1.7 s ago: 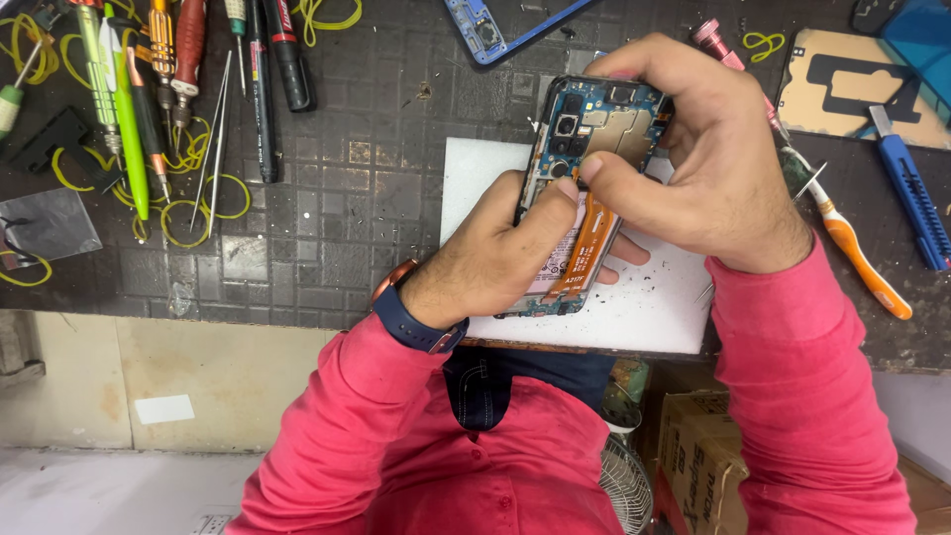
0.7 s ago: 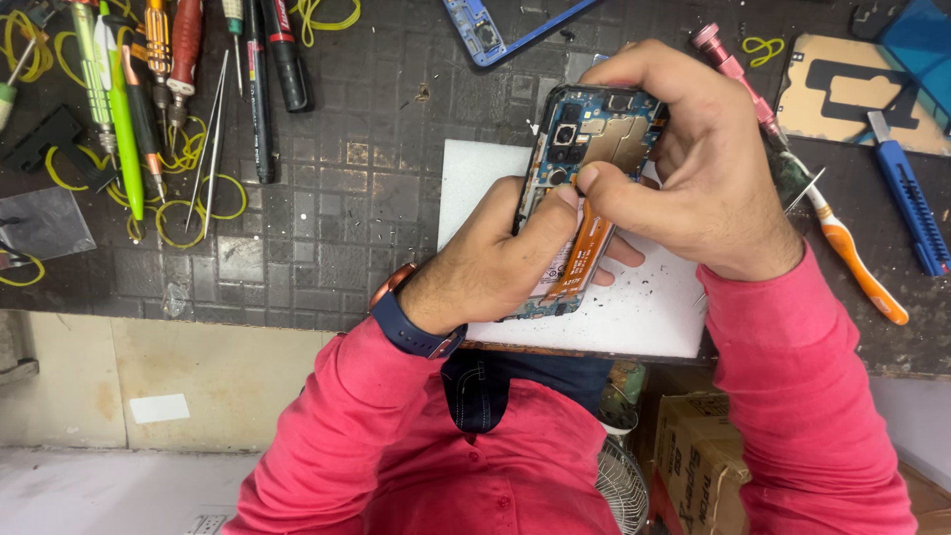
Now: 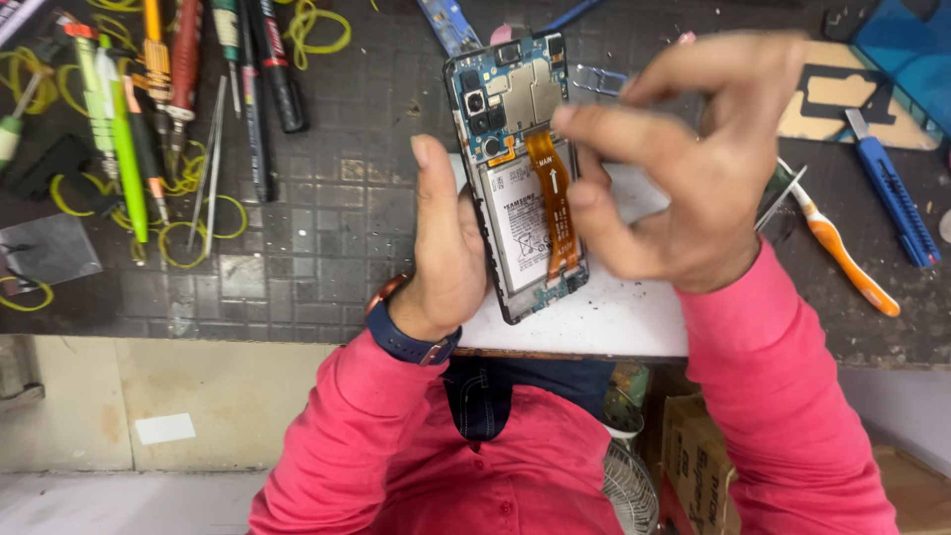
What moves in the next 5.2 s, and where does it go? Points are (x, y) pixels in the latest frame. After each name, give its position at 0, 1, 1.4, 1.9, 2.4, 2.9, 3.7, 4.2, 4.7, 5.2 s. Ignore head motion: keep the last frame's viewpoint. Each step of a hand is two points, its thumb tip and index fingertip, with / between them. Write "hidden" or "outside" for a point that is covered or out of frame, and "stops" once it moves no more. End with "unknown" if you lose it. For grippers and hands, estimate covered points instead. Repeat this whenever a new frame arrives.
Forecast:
opened Samsung smartphone: (517, 178) (524, 181) (482, 165) (450, 192) (489, 213) (505, 193) stops
left hand: (458, 136)/(570, 108) (412, 168)/(542, 92) (360, 155)/(539, 102) (401, 229)/(446, 155) (477, 240)/(485, 172) (512, 201)/(508, 149) (526, 202)/(515, 150) (525, 206)/(514, 157) stops
right hand: (573, 186)/(577, 115) (565, 170)/(518, 143) (568, 169)/(605, 89) (607, 207)/(555, 157) (566, 214)/(564, 176) (571, 229)/(575, 209) (572, 221)/(579, 209) (568, 223)/(575, 199) stops

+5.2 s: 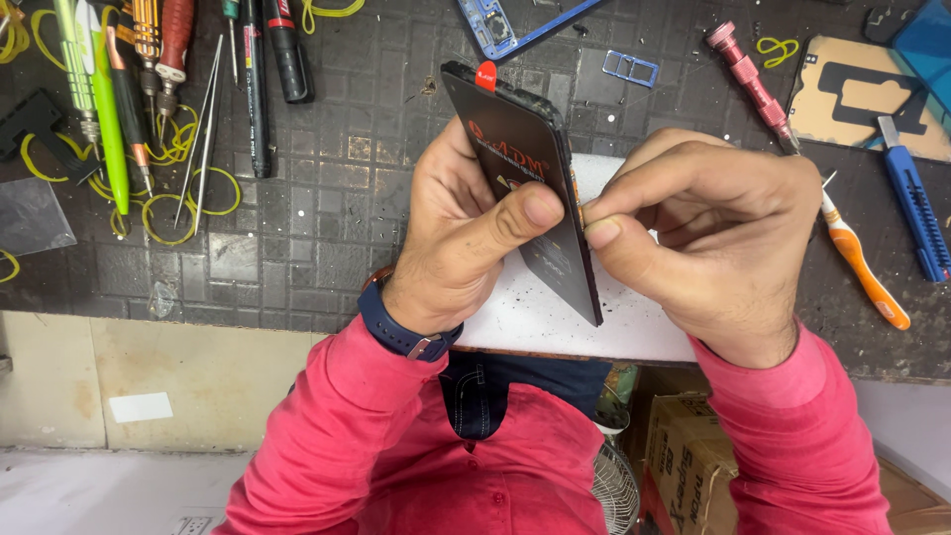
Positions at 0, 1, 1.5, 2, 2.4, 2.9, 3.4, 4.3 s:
opened Samsung smartphone: (529, 193) (528, 189) (531, 189) (529, 189) (529, 190) (531, 190) (530, 189) (583, 138)
left hand: (544, 203)/(527, 150) (544, 200)/(529, 149) (548, 191)/(534, 145) (546, 191)/(536, 145) (546, 191)/(536, 145) (545, 193)/(538, 138) (545, 195)/(534, 145) (528, 139)/(567, 102)
right hand: (593, 223)/(603, 202) (593, 216)/(603, 204) (596, 214)/(604, 202) (596, 218)/(602, 198) (595, 218)/(601, 198) (595, 218)/(601, 198) (596, 218)/(602, 198) (642, 153)/(636, 106)

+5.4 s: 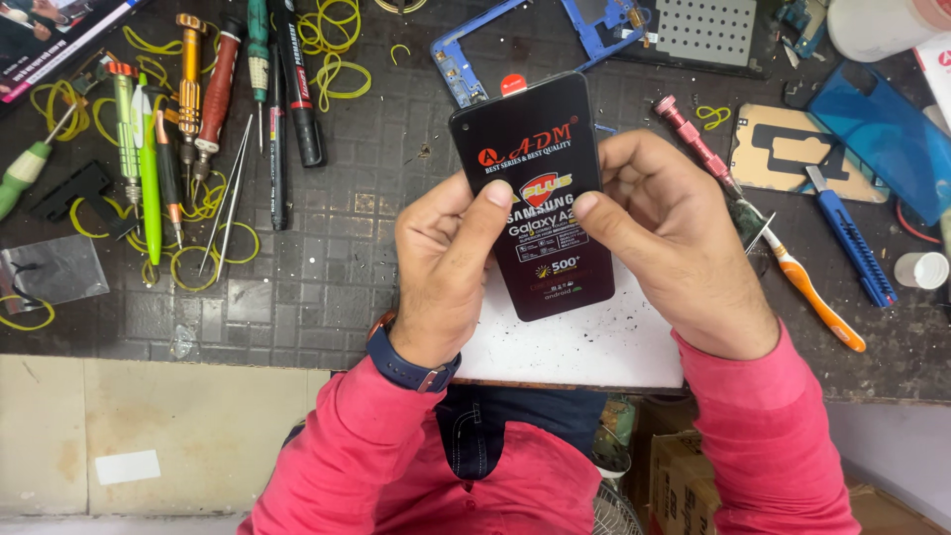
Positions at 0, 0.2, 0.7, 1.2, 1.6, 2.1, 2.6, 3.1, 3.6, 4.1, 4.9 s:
opened Samsung smartphone: (535, 198) (533, 193) (538, 194) (504, 168) (518, 165) (625, 122) (850, 96) (857, 108) (867, 123) (849, 127) (726, 167)
blue phone frame: (535, 42) (535, 42) (535, 42) (535, 42) (535, 42) (535, 42) (535, 42) (535, 42) (547, 53) (560, 45) (495, 220)
left hand: (499, 189)/(527, 174) (496, 180)/(527, 169) (499, 184)/(529, 183) (457, 165)/(486, 139) (485, 184)/(503, 132) (466, 213)/(527, 206) (536, 152)/(522, 127) (497, 36)/outside (485, 3)/outside (506, 11)/(493, 15) (451, 246)/(435, 234)
right hand: (581, 203)/(579, 175) (576, 194)/(577, 174) (582, 196)/(584, 183) (504, 261)/(570, 156) (547, 256)/(543, 152) (626, 188)/(660, 104) (869, 94)/(870, 16) (890, 83)/(895, 25) (897, 103)/(886, 64) (884, 87)/(876, 74) (721, 163)/(711, 100)

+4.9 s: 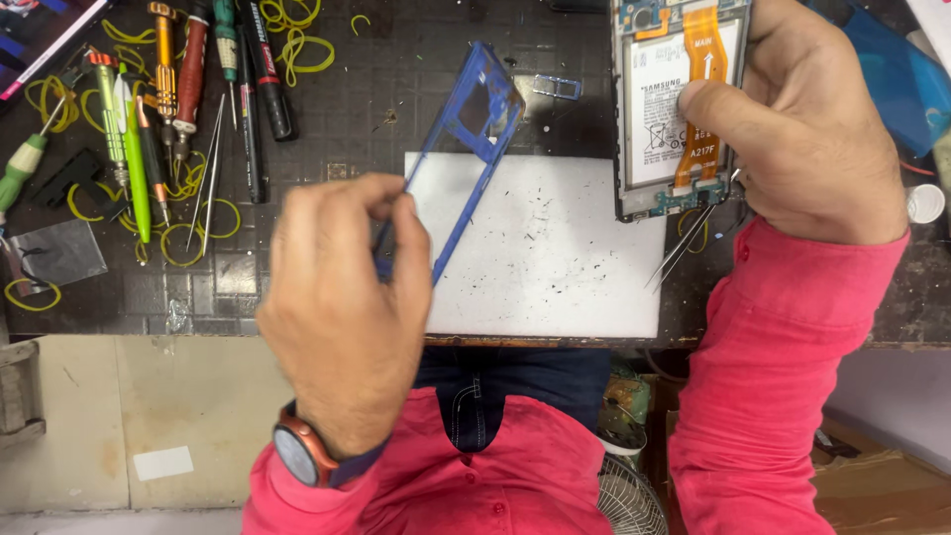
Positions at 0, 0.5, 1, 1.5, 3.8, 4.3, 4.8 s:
opened Samsung smartphone: (681, 92) (627, 91) (619, 82) (628, 207) (543, 227) stops
blue phone frame: (449, 171) (461, 208) (453, 203) (470, 193) (465, 198) (465, 211) (467, 212)
left hand: (405, 201)/(384, 188) (454, 253)/(435, 222) (442, 252)/(429, 210) (423, 271)/(434, 197) (428, 267)/(430, 202) (424, 265)/(435, 210) (421, 265)/(435, 210)
right hand: (683, 93)/(669, 24) (658, 93)/(640, 40) (657, 87)/(640, 27) (659, 227)/(689, 117) (533, 14)/(550, 3) (592, 168)/(585, 149) (610, 279)/(628, 244)

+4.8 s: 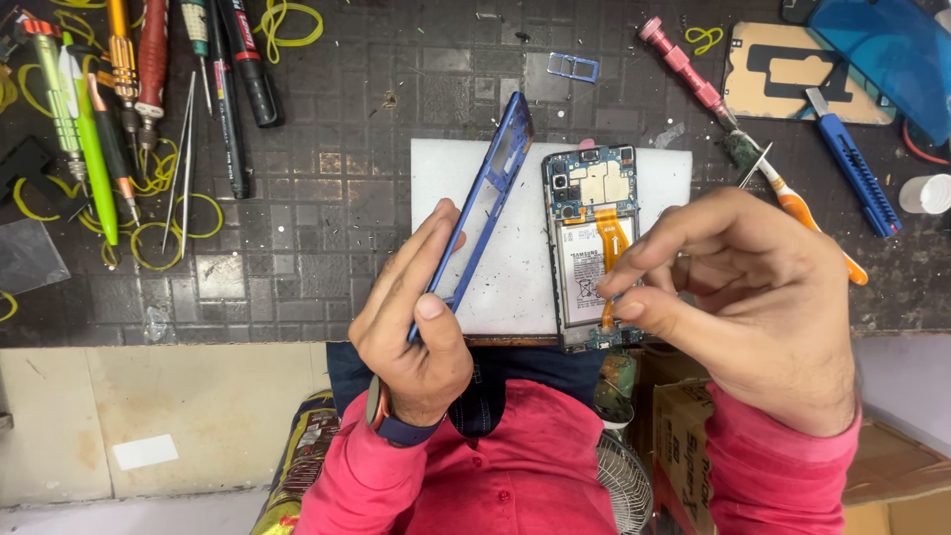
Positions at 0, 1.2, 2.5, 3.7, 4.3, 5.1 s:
opened Samsung smartphone: (593, 248) (593, 248) (593, 248) (593, 248) (593, 248) (564, 223)
left hand: (426, 283)/(437, 214) (425, 274)/(434, 211) (423, 273)/(433, 213) (433, 270)/(434, 211) (452, 278)/(446, 221) (425, 286)/(439, 214)
right hand: (630, 297)/(651, 260) (517, 211)/(501, 196) (526, 211)/(499, 201) (540, 198)/(516, 189) (569, 297)/(651, 233) (594, 259)/(617, 232)

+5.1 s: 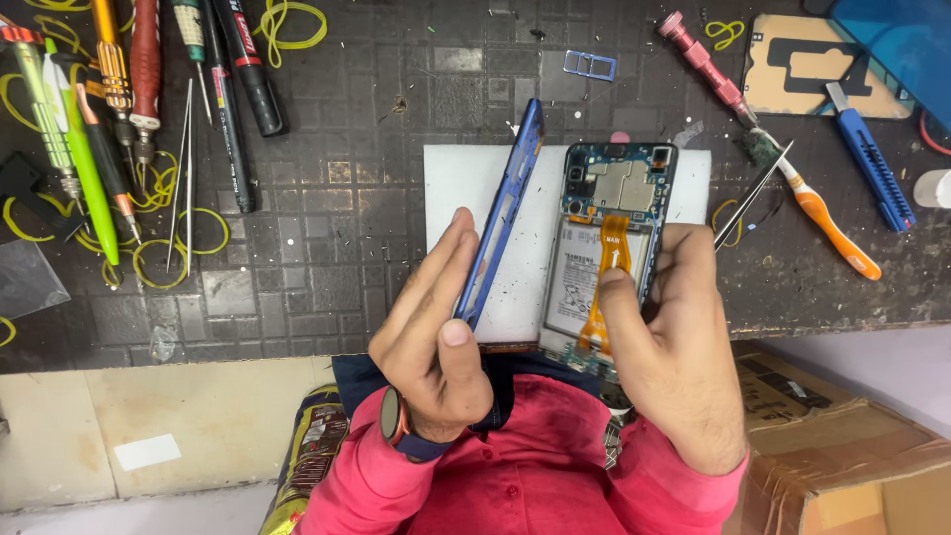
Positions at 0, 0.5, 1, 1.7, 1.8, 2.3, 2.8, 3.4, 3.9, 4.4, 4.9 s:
opened Samsung smartphone: (606, 256) (570, 246) (575, 241) (576, 248) (578, 248) (568, 246) (558, 246) (551, 240) (543, 239) (549, 236) (535, 245)
blue phone frame: (498, 220) (509, 220) (541, 238) (528, 243) (527, 243) (519, 242) (514, 243) (512, 239) (514, 241) (522, 246) (534, 247)
left hand: (450, 310)/(459, 230) (469, 299)/(475, 228) (505, 328)/(503, 234) (533, 316)/(489, 221) (531, 317)/(491, 229) (518, 322)/(507, 300) (514, 317)/(505, 302) (514, 311)/(509, 285) (516, 306)/(510, 284) (543, 318)/(477, 240) (539, 307)/(510, 264)
right hand: (614, 272)/(638, 243) (572, 258)/(597, 235) (575, 254)/(601, 233) (581, 261)/(610, 234) (582, 264)/(611, 233) (578, 266)/(609, 233) (570, 269)/(600, 236) (561, 258)/(596, 227) (536, 266)/(572, 230) (555, 252)/(551, 237) (536, 248)/(557, 245)

